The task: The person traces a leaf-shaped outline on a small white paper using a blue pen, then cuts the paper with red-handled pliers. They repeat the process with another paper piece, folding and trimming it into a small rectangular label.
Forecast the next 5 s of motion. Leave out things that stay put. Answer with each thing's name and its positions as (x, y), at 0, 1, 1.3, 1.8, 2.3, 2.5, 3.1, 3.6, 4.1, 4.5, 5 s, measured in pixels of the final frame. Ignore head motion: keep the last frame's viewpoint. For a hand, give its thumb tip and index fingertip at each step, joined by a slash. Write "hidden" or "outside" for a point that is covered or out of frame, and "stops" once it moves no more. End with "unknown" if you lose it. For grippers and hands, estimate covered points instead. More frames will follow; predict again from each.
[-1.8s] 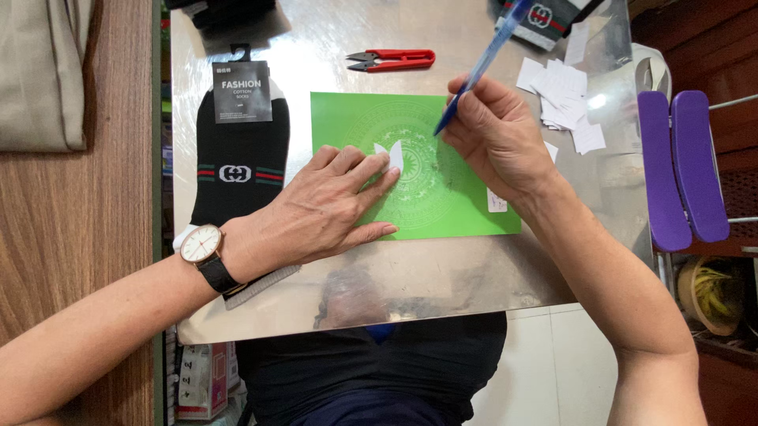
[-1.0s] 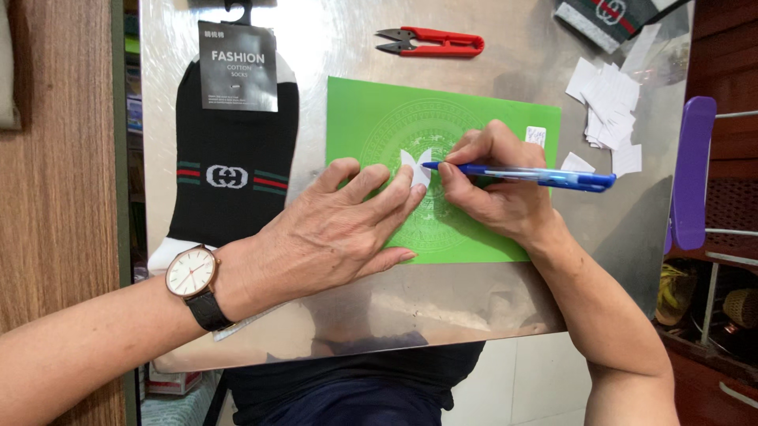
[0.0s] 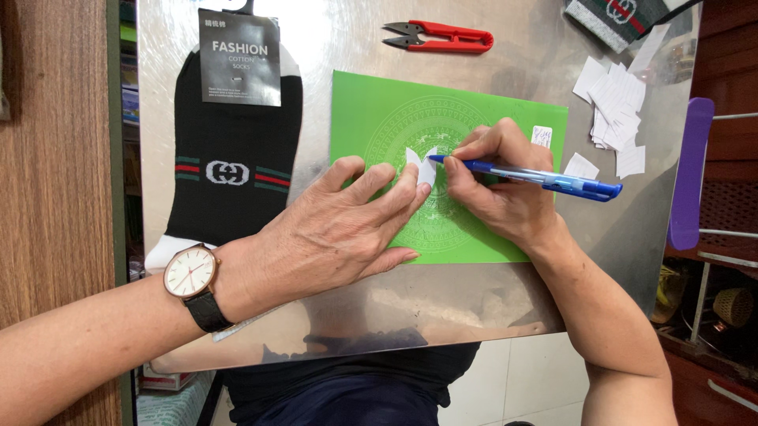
blue ballpoint pen: (525, 175) (532, 158) (531, 159) (531, 159) (531, 160) (531, 159) (528, 169) (518, 184) (523, 159) (519, 170) (530, 170)
white leaf-shaped paper cutout: (420, 167) (420, 165) (420, 165) (420, 165) (419, 165) (420, 165) (420, 165) (420, 166) (420, 168) (420, 166) (426, 193)
left hand: (412, 262)/(415, 182) (411, 260)/(408, 181) (410, 260)/(407, 181) (409, 258)/(407, 180) (409, 257)/(407, 180) (409, 257)/(408, 180) (401, 243)/(411, 179) (381, 233)/(409, 176) (383, 231)/(404, 175) (383, 233)/(403, 176) (383, 254)/(411, 204)
right hand: (449, 159)/(471, 157) (455, 146)/(476, 145) (454, 148)/(475, 150) (454, 150)/(475, 152) (456, 155)/(477, 157) (455, 159)/(475, 160) (450, 172)/(472, 171) (439, 189)/(463, 185) (446, 158)/(467, 153) (443, 179)/(464, 173) (453, 178)/(475, 170)

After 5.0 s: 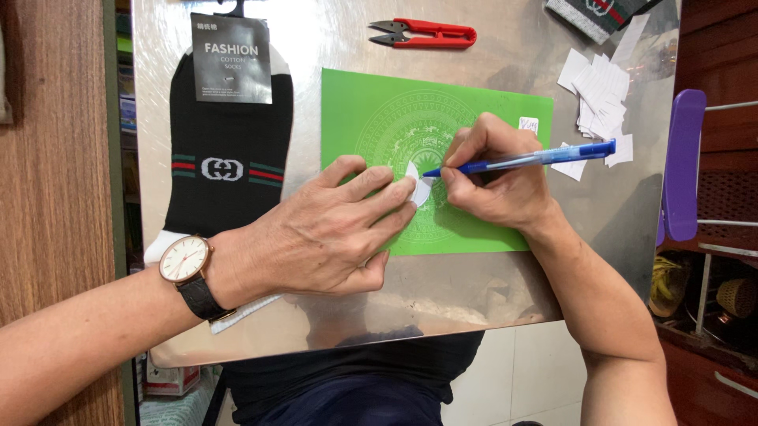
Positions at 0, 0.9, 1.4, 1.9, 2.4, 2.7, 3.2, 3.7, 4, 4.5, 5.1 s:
blue ballpoint pen: (520, 161) (512, 160) (508, 159) (518, 153) (505, 152) (506, 154) (500, 160) (497, 163) (495, 163) (495, 165) (515, 151)
left hand: (378, 247)/(404, 197) (376, 240)/(401, 196) (378, 240)/(400, 197) (378, 236)/(404, 192) (382, 235)/(403, 187) (381, 237)/(404, 186) (383, 235)/(405, 191) (377, 237)/(403, 190) (358, 242)/(397, 186) (354, 239)/(399, 177) (361, 242)/(400, 187)
right hand: (446, 171)/(466, 163) (439, 170)/(459, 164) (436, 167)/(455, 160) (442, 152)/(458, 146) (434, 151)/(452, 146) (433, 157)/(452, 153) (429, 169)/(446, 161) (424, 176)/(441, 167) (424, 180)/(442, 171) (426, 190)/(443, 182) (443, 167)/(455, 157)

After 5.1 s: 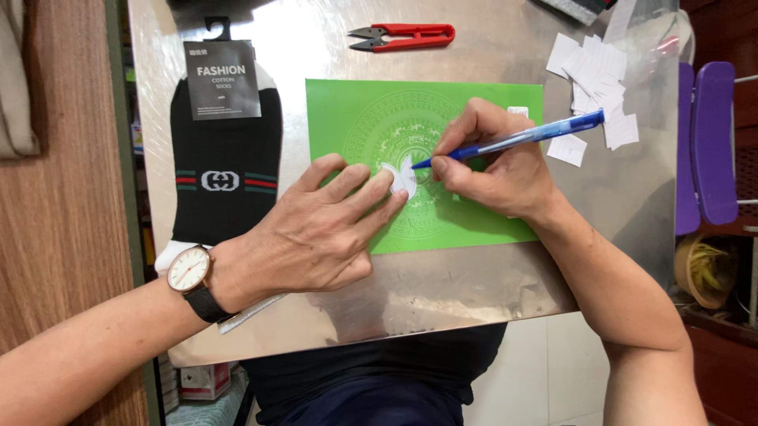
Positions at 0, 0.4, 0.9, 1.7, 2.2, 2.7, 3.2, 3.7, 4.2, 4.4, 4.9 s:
blue ballpoint pen: (508, 142) (498, 160) (494, 155) (490, 158) (496, 157) (491, 159) (492, 150) (498, 153) (494, 155) stops
right hand: (437, 164)/(448, 153) (428, 180)/(445, 170) (424, 173)/(438, 164) (423, 180)/(439, 172) (429, 183)/(443, 172) (424, 186)/(440, 177) (425, 168)/(439, 159) (433, 185)/(447, 179) (425, 183)/(443, 175) (424, 178)/(441, 171) (425, 176)/(440, 169)

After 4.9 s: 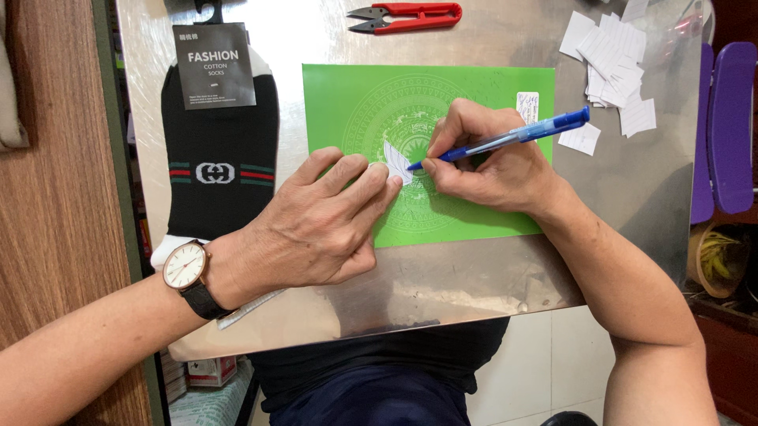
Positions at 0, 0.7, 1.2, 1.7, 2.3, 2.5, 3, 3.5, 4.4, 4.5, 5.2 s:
blue ballpoint pen: (499, 141) (514, 136) (504, 146) (504, 137) (507, 148) (515, 142) (504, 151) (503, 148) (524, 143) (517, 144) (500, 153)
white leaf-shaped paper cutout: (396, 164) (416, 181) (415, 182) (417, 181) (416, 181) (416, 182) (417, 181) (417, 182) (416, 173) stops
left hand: (366, 235)/(387, 174) (370, 241)/(408, 192) (370, 245)/(407, 195) (370, 244)/(405, 194) (370, 247)/(405, 193) (373, 248)/(400, 190) (372, 246)/(400, 190) (372, 248)/(398, 191) stops
right hand: (429, 166)/(445, 158) (443, 167)/(460, 157) (434, 176)/(453, 169) (431, 164)/(449, 154) (442, 185)/(453, 176) (442, 172)/(458, 165) (434, 183)/(453, 176) (432, 178)/(449, 169) (446, 167)/(464, 161) (440, 171)/(457, 161) (428, 183)/(444, 174)

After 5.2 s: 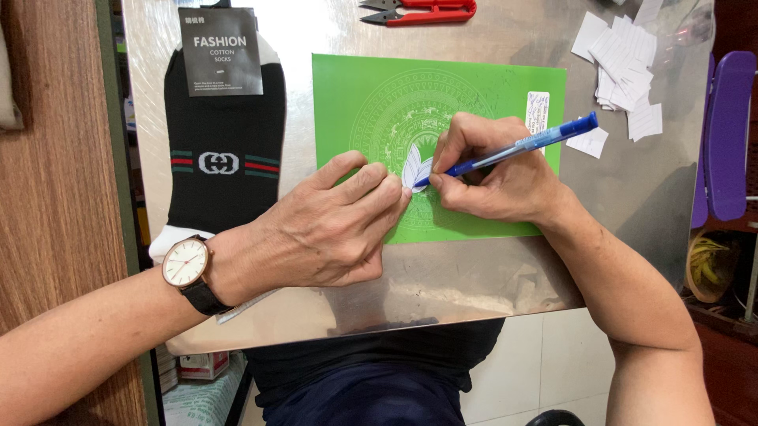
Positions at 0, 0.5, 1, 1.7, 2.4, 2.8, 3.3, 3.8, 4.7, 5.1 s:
blue ballpoint pen: (507, 153) (507, 150) (523, 140) (507, 171) (504, 165) stops
white leaf-shaped paper cutout: (416, 170) (416, 170) (409, 168) (395, 174) stops
left hand: (378, 237)/(398, 186) (374, 235)/(397, 189) (374, 241)/(403, 182) (372, 237)/(384, 192) (374, 238)/(378, 201) (371, 238)/(379, 200) stops
right hand: (433, 181)/(450, 172) (431, 175)/(449, 165) (448, 165)/(458, 153) (430, 189)/(449, 178) (428, 174)/(446, 164) (428, 190)/(443, 179) (429, 182)/(444, 171) (428, 193)/(448, 184) (427, 176)/(446, 168) (425, 185)/(442, 176)

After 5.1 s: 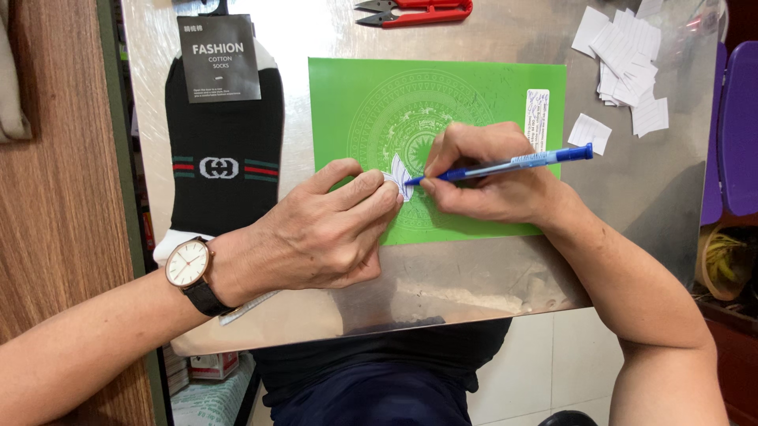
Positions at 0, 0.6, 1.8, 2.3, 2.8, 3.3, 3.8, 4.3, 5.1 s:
blue ballpoint pen: (500, 167) (507, 164) (500, 161) (515, 150) (499, 163) (493, 160) (502, 162) (500, 160) (497, 165)
white leaf-shaped paper cutout: (399, 179) (401, 185) (400, 185) (408, 193) stops
left hand: (370, 236)/(385, 198) (368, 236)/(388, 203) (369, 236)/(382, 206) (369, 241)/(397, 199) (368, 241)/(389, 208) (368, 242)/(387, 210) (366, 243)/(384, 210) (372, 242)/(388, 208) (369, 237)/(380, 216)
right hand: (426, 186)/(442, 176) (435, 191)/(446, 183) (425, 172)/(443, 163) (441, 178)/(457, 169) (432, 190)/(448, 182) (420, 183)/(435, 171) (430, 190)/(450, 181) (426, 186)/(444, 176) (423, 188)/(438, 179)

